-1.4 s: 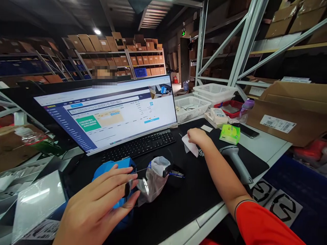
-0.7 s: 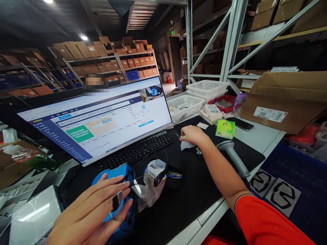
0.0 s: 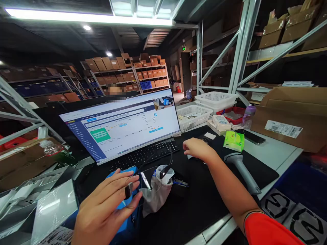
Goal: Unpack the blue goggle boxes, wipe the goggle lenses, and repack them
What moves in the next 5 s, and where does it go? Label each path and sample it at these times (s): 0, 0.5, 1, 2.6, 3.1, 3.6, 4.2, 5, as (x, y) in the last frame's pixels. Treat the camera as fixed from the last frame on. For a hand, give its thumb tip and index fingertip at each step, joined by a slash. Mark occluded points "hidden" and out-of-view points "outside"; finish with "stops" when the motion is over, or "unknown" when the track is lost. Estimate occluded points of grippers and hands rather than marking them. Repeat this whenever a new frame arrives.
clear goggles with black arms: (149, 178) (125, 175) (139, 166) (143, 168) (142, 172) (145, 170) (148, 174) (152, 170)
left hand: (137, 193)/(140, 186) (132, 179)/(125, 170) (124, 172)/(115, 162) (115, 173)/(112, 170) unknown
right hand: (184, 154)/(184, 152) (146, 186)/(137, 182) (162, 157)/(156, 159) (166, 157)/(161, 157) (169, 158)/(160, 160) (166, 158)/(160, 158) (166, 157)/(167, 152) (169, 172)/(164, 163)

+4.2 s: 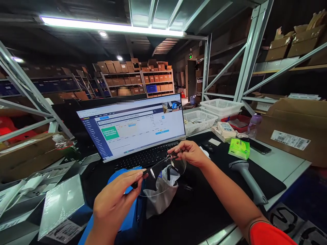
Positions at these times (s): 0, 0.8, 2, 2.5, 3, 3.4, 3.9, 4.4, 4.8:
clear goggles with black arms: (159, 171) (163, 168) (165, 173) (162, 166) (151, 177) (163, 180) (163, 170) (164, 177) (167, 180)
light gray cleaning cloth: (204, 152) hidden (199, 154) (202, 150) (168, 174) (174, 163) (185, 155) (199, 145) (195, 153)
left hand: (141, 178)/(143, 175) (146, 168)/(145, 167) (153, 182)/(153, 170) (150, 178)/(148, 167) (147, 174)/(143, 168) (157, 183)/(154, 168) (152, 178)/(151, 165) (151, 183)/(153, 167) (153, 187)/(155, 169)
right hand: (177, 157)/(176, 152) (181, 171)/(176, 162) (199, 151)/(202, 147) (200, 143)/(204, 144) (172, 172)/(165, 180) (172, 164)/(173, 160) (182, 146)/(182, 142) (205, 152)/(203, 153) (203, 164)/(202, 165)

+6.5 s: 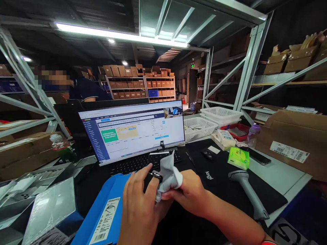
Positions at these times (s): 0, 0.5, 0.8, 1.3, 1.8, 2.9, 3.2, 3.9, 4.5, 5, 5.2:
clear goggles with black arms: (158, 169) (176, 165) (174, 171) (170, 180) (173, 186) (172, 186) (170, 187) (172, 186) (136, 180) (172, 153) (186, 144)
light gray cleaning cloth: (170, 174) (182, 166) (173, 175) (182, 167) (199, 152) (187, 153) (198, 166) (199, 169) stops
gray pouch with blue drawstring: (163, 199) (163, 199) (163, 199) (163, 199) (163, 199) (163, 199) (163, 199) (163, 199) (163, 199) (169, 193) (163, 190)
left hand: (158, 188)/(160, 180) (165, 182)/(164, 178) (164, 187)/(166, 185) (167, 188)/(169, 186) (157, 197)/(161, 192) (162, 204)/(162, 199) (160, 204)/(160, 203) (162, 201)/(162, 202) (138, 175)/(134, 173) (170, 180)/(164, 178) (175, 202)/(172, 186)
right hand: (164, 195)/(164, 195) (176, 167)/(180, 164) (161, 188)/(166, 180) (175, 163)/(178, 161) (206, 166)/(206, 165) (194, 156)/(194, 152) (197, 160)/(195, 158) (194, 170)/(188, 165) (160, 187)/(148, 181) (183, 150)/(181, 153) (199, 138)/(199, 144)

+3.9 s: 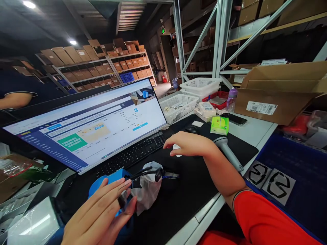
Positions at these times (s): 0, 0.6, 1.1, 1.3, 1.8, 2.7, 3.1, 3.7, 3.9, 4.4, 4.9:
clear goggles with black arms: (143, 182) (99, 190) (143, 145) (156, 131) (162, 162) (164, 201) (171, 197) (174, 204) (176, 210) (174, 199) (173, 208)
gray pouch with blue drawstring: (147, 186) (147, 186) (150, 183) (148, 180) (148, 189) (144, 210) (149, 209) (166, 208) (164, 211) (154, 201) (153, 200)
left hand: (134, 201)/(130, 205) (97, 186)/(93, 185) (142, 176)/(141, 172) (158, 188)/(155, 174) (154, 203)/(164, 190) (156, 229)/(162, 216) (148, 243)/(150, 234) (160, 199)/(163, 205) (167, 201)/(168, 206) (168, 226)/(168, 242) (165, 212)/(173, 220)
right hand: (171, 155)/(164, 151) (135, 184)/(118, 184) (154, 139)/(153, 142) (167, 121)/(171, 127) (169, 153)/(175, 157) (172, 200)/(174, 192) (187, 191)/(180, 193) (186, 202)/(177, 203) (188, 202)/(178, 204) (183, 195)/(181, 194) (187, 207)/(179, 204)

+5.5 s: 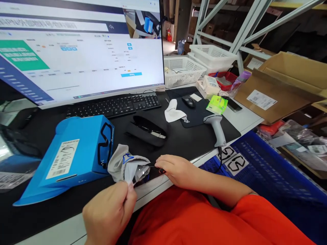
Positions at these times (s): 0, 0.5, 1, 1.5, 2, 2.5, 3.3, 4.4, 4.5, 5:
clear goggles with black arms: (146, 171) (140, 174) (145, 172) (136, 175) (137, 179) (144, 181) hidden hidden hidden hidden
gray pouch with blue drawstring: (127, 167) (122, 172) (121, 170) (123, 171) (128, 177) (128, 172) (128, 175) (144, 162) (145, 160) (140, 160)
left hand: (130, 186)/(125, 204) (118, 188)/(108, 208) (122, 192)/(119, 209) (120, 187)/(117, 204) (123, 191)/(114, 212) (120, 191)/(113, 212) (117, 198)/(110, 190) (119, 209)/(114, 222) (121, 206)/(115, 220) (134, 165)/(134, 164)
right hand: (164, 168)/(155, 170) (151, 168)/(151, 172) (152, 172)/(146, 175) (149, 178)/(146, 175) (149, 183)/(146, 179) (149, 184)/(148, 181) (139, 191)/(137, 184) (189, 147)/(186, 151) (192, 141)/(190, 142) (147, 184)/(138, 154)

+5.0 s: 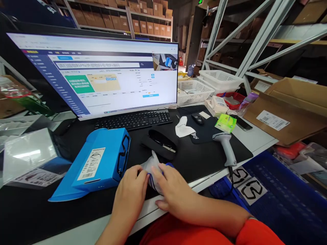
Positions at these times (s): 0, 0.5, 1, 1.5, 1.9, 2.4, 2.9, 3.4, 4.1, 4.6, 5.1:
gray pouch with blue drawstring: (154, 171) (200, 143) (147, 153) (149, 169) (152, 171) (148, 187) (159, 175) (158, 180) (149, 180) (159, 169) (162, 172)
black glasses case: (160, 144) (162, 144) (151, 173) (164, 180) (169, 183) (158, 194) (154, 192) (161, 183) (152, 184) (158, 178) (161, 175)
left hand: (148, 175)/(147, 175) (145, 145)/(153, 141) (159, 182)/(164, 178) (155, 189)/(151, 184) (151, 193)/(146, 183) (148, 200)/(145, 190) (151, 198)/(146, 195) (149, 196)/(148, 189) (149, 198)/(150, 184) (153, 192)/(148, 174) (153, 185)/(147, 159)
right hand: (157, 197)/(153, 165) (206, 153)/(213, 143) (164, 164)/(162, 140) (169, 160)/(161, 163) (170, 177)/(150, 162) (145, 192)/(142, 179) (141, 187)/(147, 178) (187, 178)/(178, 177) (152, 177)/(154, 180) (169, 194)/(168, 167) (170, 193)/(170, 162)

